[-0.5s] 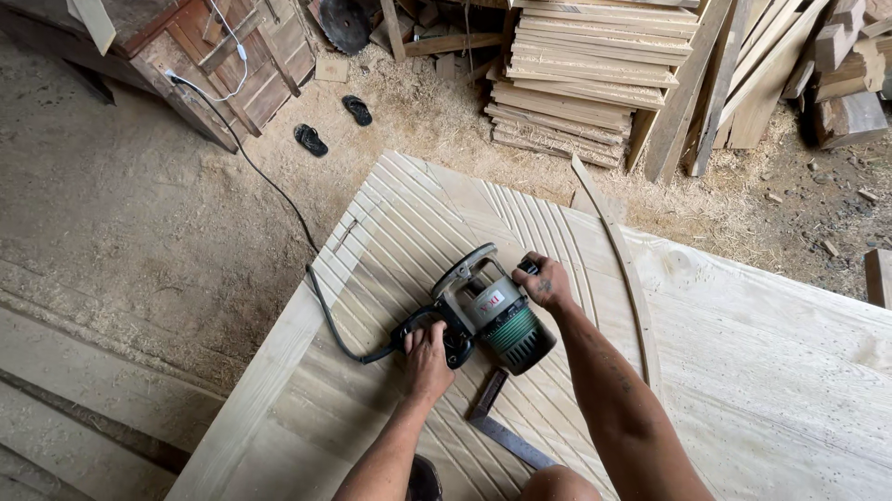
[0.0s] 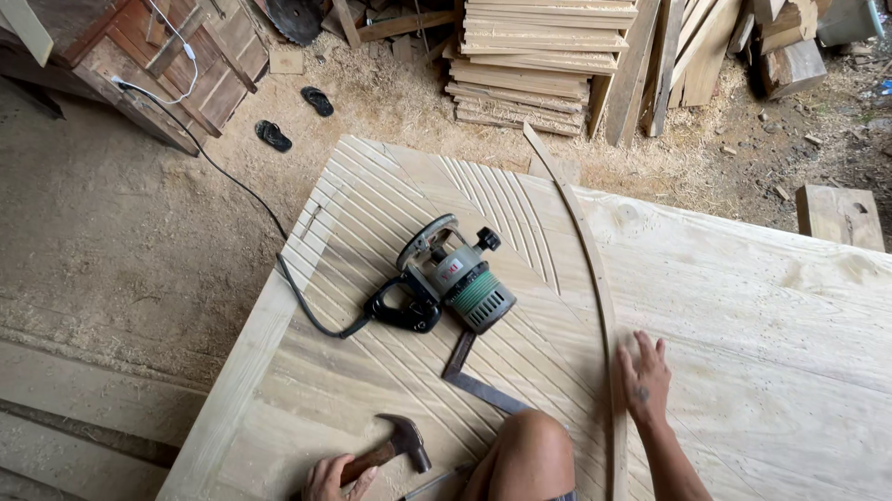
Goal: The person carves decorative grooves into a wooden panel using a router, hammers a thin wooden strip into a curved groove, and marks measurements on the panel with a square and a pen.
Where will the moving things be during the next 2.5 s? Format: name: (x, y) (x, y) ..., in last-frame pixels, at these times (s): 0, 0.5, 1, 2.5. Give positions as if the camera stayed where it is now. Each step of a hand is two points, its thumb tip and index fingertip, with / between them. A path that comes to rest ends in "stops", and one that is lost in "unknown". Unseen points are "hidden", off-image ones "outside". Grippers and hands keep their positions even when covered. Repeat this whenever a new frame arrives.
claw hammer with wooden handle: (379, 454) (355, 473) (464, 399) (617, 265)
left hand: (374, 464)/(354, 446) outside/(314, 490) (486, 380)/(463, 386) (634, 216)/(621, 229)
right hand: (613, 348)/(628, 330) (617, 436)/(628, 404) (623, 439)/(634, 405) (614, 453)/(633, 412)

